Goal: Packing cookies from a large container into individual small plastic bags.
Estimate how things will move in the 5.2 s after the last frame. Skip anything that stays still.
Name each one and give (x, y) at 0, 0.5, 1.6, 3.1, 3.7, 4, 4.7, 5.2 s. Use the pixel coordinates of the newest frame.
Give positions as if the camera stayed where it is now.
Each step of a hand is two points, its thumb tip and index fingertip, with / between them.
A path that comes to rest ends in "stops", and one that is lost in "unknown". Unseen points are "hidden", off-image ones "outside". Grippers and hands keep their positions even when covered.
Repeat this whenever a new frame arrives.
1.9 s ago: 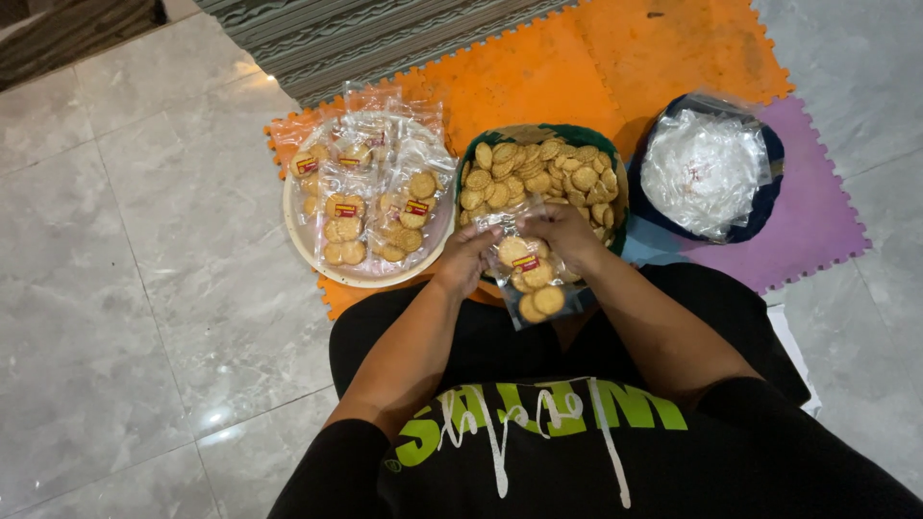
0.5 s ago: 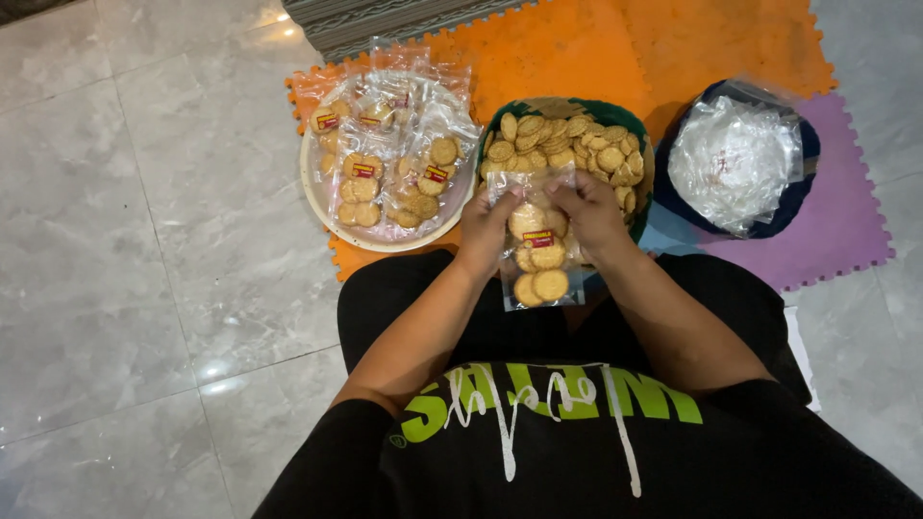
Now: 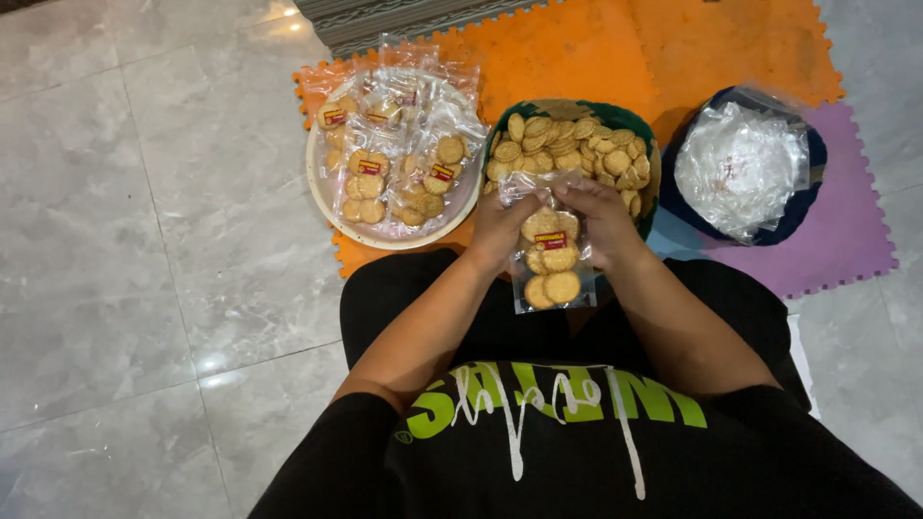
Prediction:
clear bag filled with cookies: (549, 245) (548, 232) (435, 164) (414, 159) (416, 157) (431, 166) stops
clear plastic bag with red label: (736, 167) (736, 167) (736, 167) (736, 167) (727, 157) (735, 138) (528, 252) (522, 266)
left hand: (549, 192)/(543, 196) (515, 183)/(508, 200) (415, 195)/(412, 181) (430, 206)/(387, 143) (443, 211)/(419, 167) (475, 209)/(463, 174) (493, 190)/(555, 204) (523, 207)/(541, 229)
right hand: (549, 185)/(559, 195) (563, 180)/(573, 188) (707, 134)/(707, 121) (690, 180)/(756, 144) (691, 191)/(701, 171) (741, 138)/(757, 122) (553, 211)/(555, 198) (544, 245)/(543, 238)

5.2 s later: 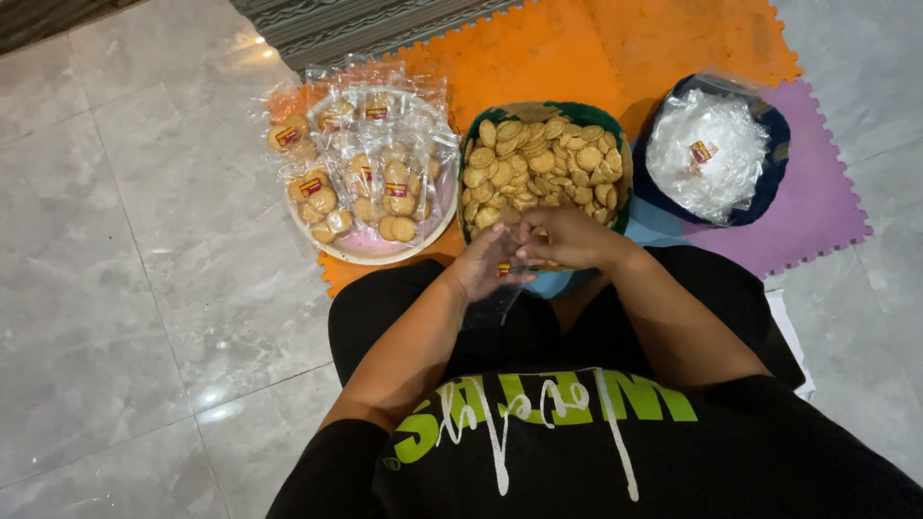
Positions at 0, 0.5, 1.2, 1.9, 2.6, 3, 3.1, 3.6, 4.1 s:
clear plastic bag with red label: (500, 274) (518, 253) (456, 226) (458, 224) (461, 221) (510, 236) (497, 230) (505, 245) (507, 250)
pair of round cookies: hidden hidden hidden hidden (564, 162) (578, 187) (579, 181) (561, 160) (529, 186)
left hand: (500, 213)/(520, 234) (517, 241)/(529, 216) (425, 195)/(467, 187) (429, 193)/(475, 183) (431, 193)/(474, 180) (478, 205)/(521, 199) (470, 201)/(512, 199) (480, 215)/(514, 217) (488, 218)/(528, 222)
right hand: (524, 250)/(523, 242) (544, 216)/(543, 217) (546, 168)/(550, 162) (496, 181)/(497, 165) (581, 144)/(566, 145) (587, 163)/(578, 165) (598, 164)/(584, 161) (559, 162)/(570, 142) (534, 186)/(539, 176)

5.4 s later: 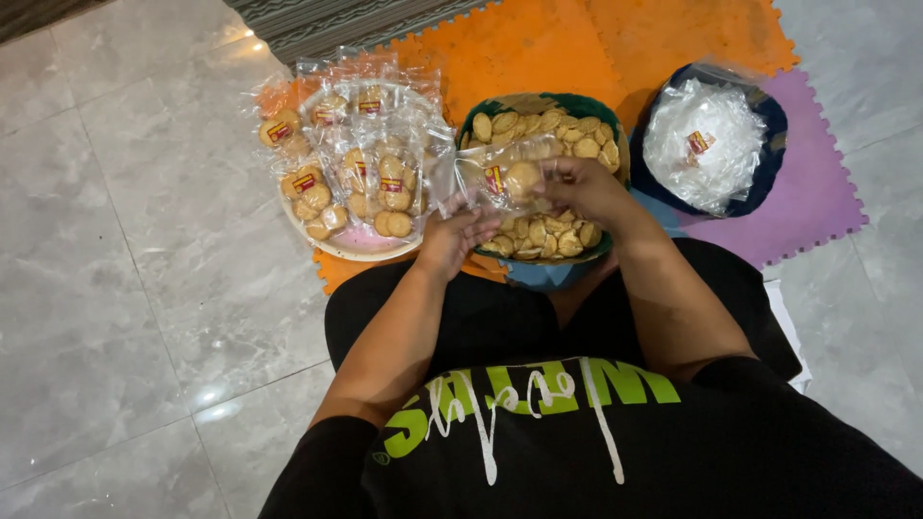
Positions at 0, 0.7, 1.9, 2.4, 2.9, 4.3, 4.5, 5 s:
clear plastic bag with red label: (493, 179) (491, 176) (497, 186) (495, 192) (495, 195) stops
pair of round cookies: (521, 180) (502, 176) (497, 184) (495, 193) (491, 192) (486, 203) stops
left hand: (476, 211)/(474, 199) (481, 205)/(473, 203) (454, 184)/(466, 189) (486, 208)/(468, 196) (487, 206)/(467, 202) (485, 205)/(469, 209) (490, 211)/(471, 211) (488, 213)/(477, 208)
right hand: (537, 188)/(536, 168) (532, 196)/(530, 171) (536, 205)/(526, 175) (529, 214)/(518, 195) (528, 218)/(508, 175) (526, 216)/(512, 198) (531, 215)/(515, 194) (531, 222)/(511, 203)

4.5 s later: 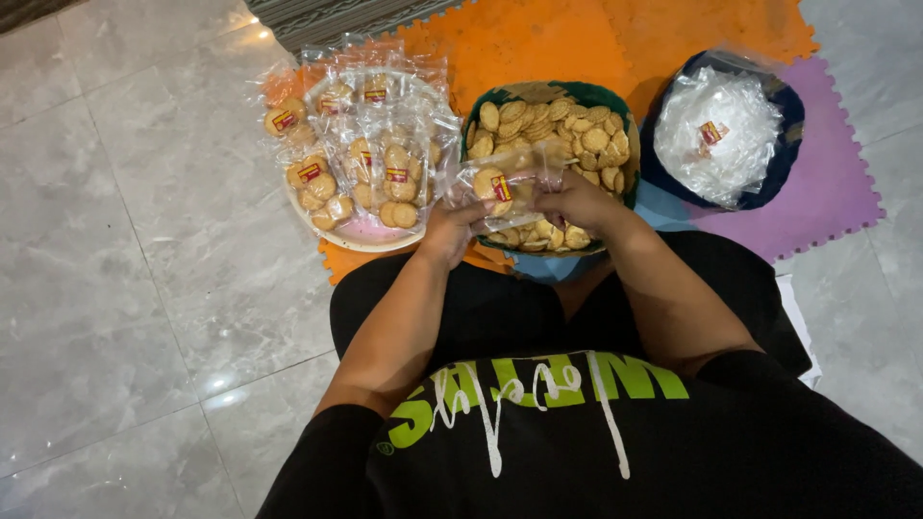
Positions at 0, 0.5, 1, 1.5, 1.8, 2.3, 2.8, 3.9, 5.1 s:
clear plastic bag with red label: (502, 187) (501, 190) (524, 214) (522, 231) (517, 223) (513, 168) (454, 146) (466, 156) (476, 166)
pair of round cookies: (493, 192) (494, 197) (522, 221) (516, 241) (504, 244) (477, 193) (420, 179) (427, 183) (434, 188)
left hand: (494, 202)/(475, 202) (492, 204)/(481, 199) (448, 165)/(497, 177) (520, 230)/(518, 218) (508, 230)/(505, 220) (470, 185)/(469, 173) (419, 168)/(418, 163) (419, 178)/(418, 176) (432, 181)/(427, 174)
right hand: (535, 206)/(520, 185) (535, 213)/(515, 194) (567, 225)/(544, 215) (537, 210)/(544, 203) (538, 200)/(547, 192) (552, 150)/(562, 160) (541, 143)/(540, 145) (512, 192)/(519, 191) (560, 138)/(563, 121)

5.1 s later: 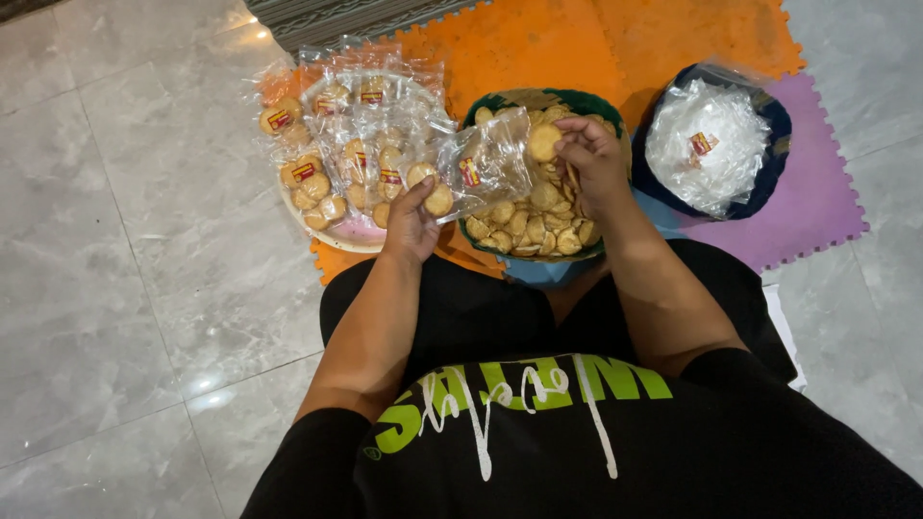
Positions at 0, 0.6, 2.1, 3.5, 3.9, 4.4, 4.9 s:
clear plastic bag with red label: (473, 169) (476, 171) (497, 189) (485, 178) stops
pair of round cookies: (431, 189) (433, 187) (455, 205) (443, 202) stops
round golden cookie: (544, 143) (512, 166) (497, 191) (468, 178) stops
round golden cookie: hidden hidden hidden (570, 144) (553, 147) (524, 179) (506, 183)
left hand: (429, 183)/(424, 175) (432, 182)/(429, 173) (468, 199)/(461, 188) (462, 202)/(447, 186) stops
right hand: (558, 143)/(561, 125) (535, 166)/(527, 150) (529, 214)/(515, 201) (567, 152)/(575, 118) (552, 154)/(564, 126) (533, 166)/(524, 154) (523, 191)/(516, 161)

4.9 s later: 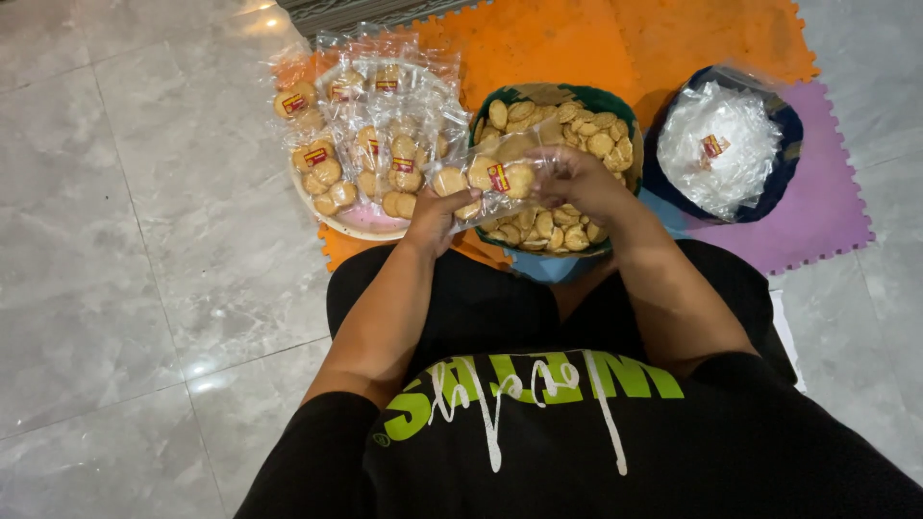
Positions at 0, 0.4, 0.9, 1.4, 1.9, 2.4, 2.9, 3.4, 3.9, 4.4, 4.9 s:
clear plastic bag with red label: (498, 177) (501, 183) (500, 181) (504, 190) (500, 174) (472, 158) (471, 164) (474, 163) (465, 160) (466, 159) (475, 160)
pair of round cookies: (459, 193) (459, 196) (460, 197) (460, 201) (454, 190) (433, 186) (434, 194) (436, 193) (429, 192) (429, 192) (440, 193)
round golden cookie: (485, 173) (486, 178) (487, 177) (487, 181) (480, 168) (452, 156) (452, 163) (453, 162) (443, 159) (445, 159) (455, 159)
round golden cookie: (518, 179) (509, 196) (498, 196) (493, 205) (489, 192) (464, 178) (466, 184) (467, 185) (458, 180) (460, 180) (470, 181)
left hand: (480, 196)/(463, 177) (483, 197)/(466, 180) (476, 195)/(465, 184) (476, 196)/(470, 183) (474, 187)/(463, 174) (448, 176)/(437, 171) (448, 181)/(435, 173) (447, 182)/(435, 175) (440, 179)/(429, 172) (442, 180)/(430, 172) (451, 180)/(442, 173)
right hand: (534, 187)/(529, 157) (531, 199)/(519, 175) (528, 200)/(518, 180) (542, 219)/(520, 193) (551, 188)/(537, 164) (515, 209)/(514, 193) (500, 228)/(493, 211) (506, 206)/(503, 196) (565, 180)/(564, 171) (527, 249)/(543, 220) (525, 226)/(531, 210)

